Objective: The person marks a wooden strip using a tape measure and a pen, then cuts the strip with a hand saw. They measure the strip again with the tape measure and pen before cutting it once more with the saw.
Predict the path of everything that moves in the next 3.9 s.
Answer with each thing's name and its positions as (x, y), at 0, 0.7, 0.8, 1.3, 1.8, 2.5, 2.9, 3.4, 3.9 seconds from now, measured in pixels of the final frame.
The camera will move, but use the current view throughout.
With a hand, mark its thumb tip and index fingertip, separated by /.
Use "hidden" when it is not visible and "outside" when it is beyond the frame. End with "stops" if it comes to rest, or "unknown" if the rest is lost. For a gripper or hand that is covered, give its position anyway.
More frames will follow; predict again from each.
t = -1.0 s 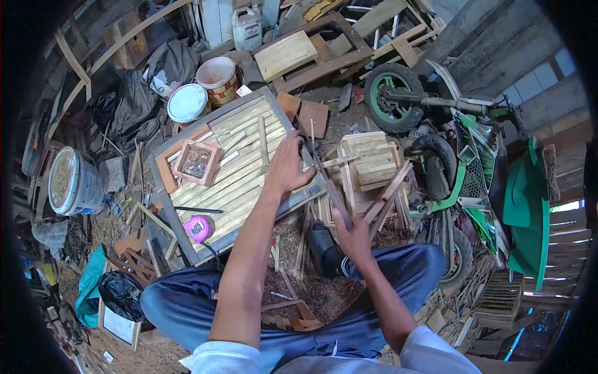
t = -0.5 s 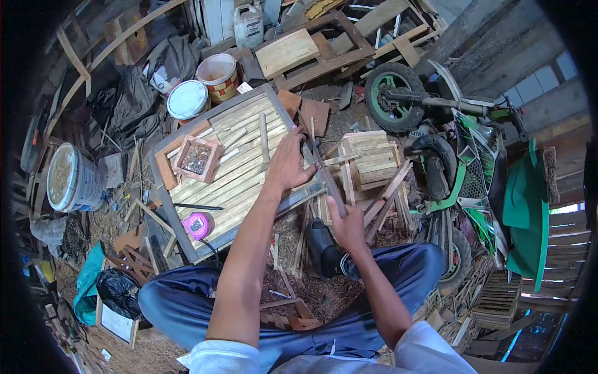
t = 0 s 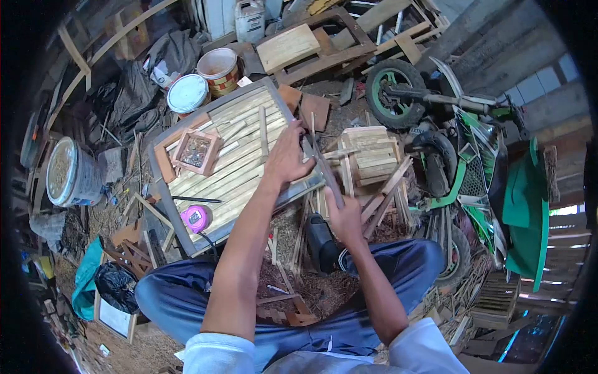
hand saw with brown wooden handle: (321, 163) (330, 180) (338, 207) (331, 187) (324, 171) (344, 223) (324, 168) stops
left hand: (313, 158)/(302, 129) (303, 141)/(288, 121) (302, 140)/(285, 120) unknown
right hand: (331, 192)/(334, 210) (332, 201)/(337, 220) (340, 226)/(345, 241) (331, 205)/(336, 217) (324, 192)/(331, 209) (344, 246)/(346, 255) (327, 192)/(333, 211) (325, 185)/(331, 205) (325, 184)/(330, 201)

